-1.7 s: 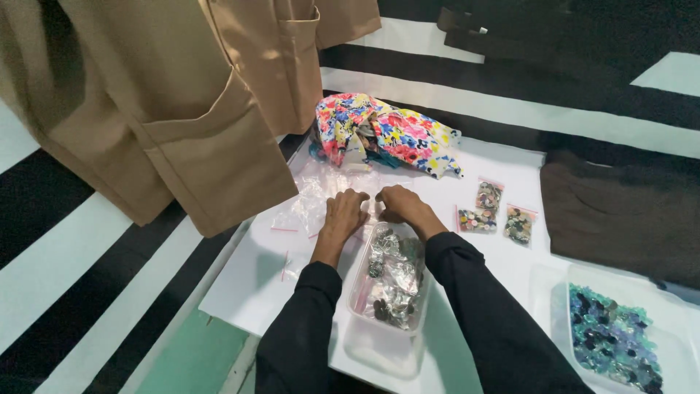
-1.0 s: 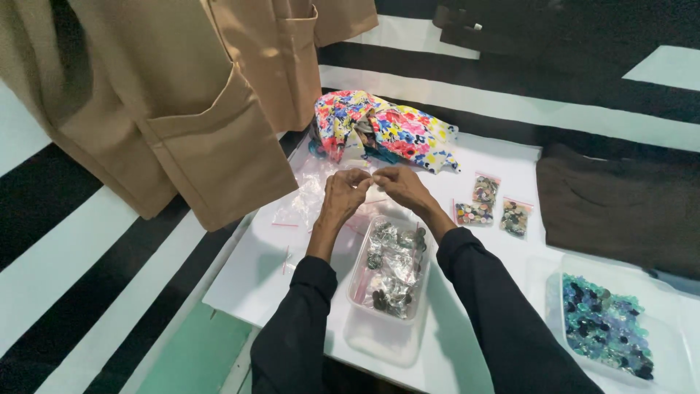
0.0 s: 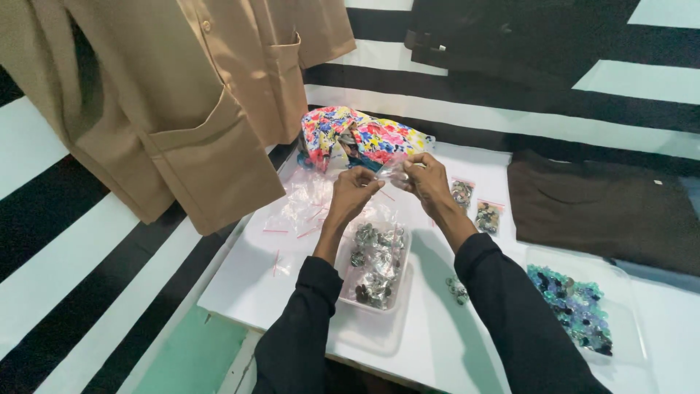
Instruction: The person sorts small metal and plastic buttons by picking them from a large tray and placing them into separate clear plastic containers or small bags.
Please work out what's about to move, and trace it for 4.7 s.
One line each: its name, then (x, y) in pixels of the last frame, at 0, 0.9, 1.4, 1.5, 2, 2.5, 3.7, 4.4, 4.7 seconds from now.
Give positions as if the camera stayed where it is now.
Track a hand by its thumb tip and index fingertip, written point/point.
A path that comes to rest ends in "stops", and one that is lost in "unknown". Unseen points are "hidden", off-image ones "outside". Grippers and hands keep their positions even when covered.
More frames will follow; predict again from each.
small clear zip bag: (392, 172) (478, 297) (481, 298) (482, 300) (478, 305) (480, 305) (490, 312) (440, 296) (445, 293)
left hand: (383, 184)/(378, 177) (468, 296)/(461, 296) (486, 308)/(486, 297) (483, 307)/(486, 296) (472, 302)/(472, 304) (475, 312)/(479, 306) (479, 311)/(481, 309) (434, 296)/(435, 292) (438, 294)/(439, 291)
right hand: (403, 161)/(405, 159) (483, 309)/(490, 289) (491, 313)/(497, 307) (492, 312)/(498, 306) (484, 326)/(483, 289) (486, 314)/(485, 285) (508, 319)/(502, 312) (475, 306)/(462, 290) (477, 307)/(469, 296)

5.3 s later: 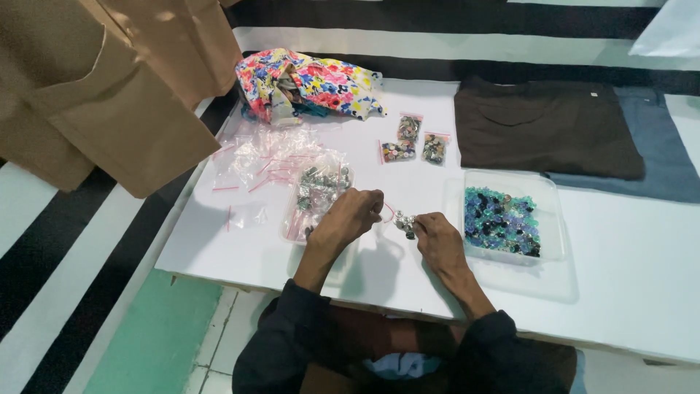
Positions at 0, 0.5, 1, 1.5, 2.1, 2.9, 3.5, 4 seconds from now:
right hand: (417, 224)/(417, 221) (398, 210)/(398, 206) (410, 208)/(404, 201) (409, 234)/(408, 229) (398, 209)/(391, 202) (414, 219)/(412, 215) (403, 205)/(395, 196) (411, 225)/(404, 220)

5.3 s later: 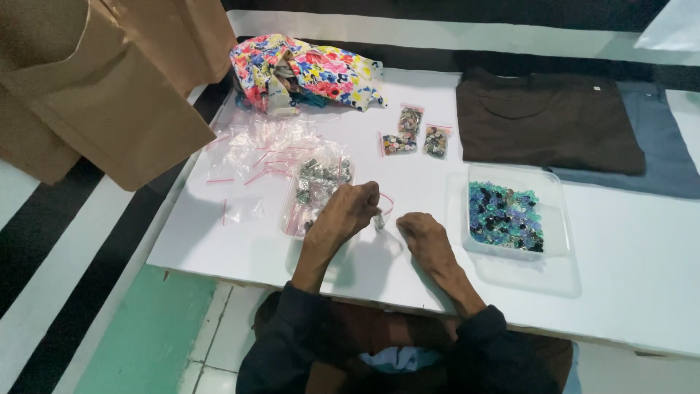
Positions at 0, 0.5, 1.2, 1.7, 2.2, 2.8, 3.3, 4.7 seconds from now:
small clear zip bag: (382, 211) (383, 215) (390, 215) (396, 220) (408, 224) (408, 232) (391, 218) (313, 195)
small metal buttons: hidden (406, 213) (391, 201) (395, 226) (407, 234) (408, 239) (391, 227) hidden
left hand: (374, 211)/(372, 205) (376, 212)/(375, 207) (383, 212)/(383, 207) (395, 216)/(393, 209) (409, 210)/(401, 204) (407, 222)/(407, 219) (388, 202)/(386, 201) (300, 201)/(310, 176)
right hand: (409, 232)/(397, 222) (410, 216)/(409, 208) (399, 203)/(392, 197) (404, 217)/(402, 185) (417, 212)/(417, 194) (419, 218)/(413, 214) (400, 235)/(402, 203) (332, 217)/(320, 188)

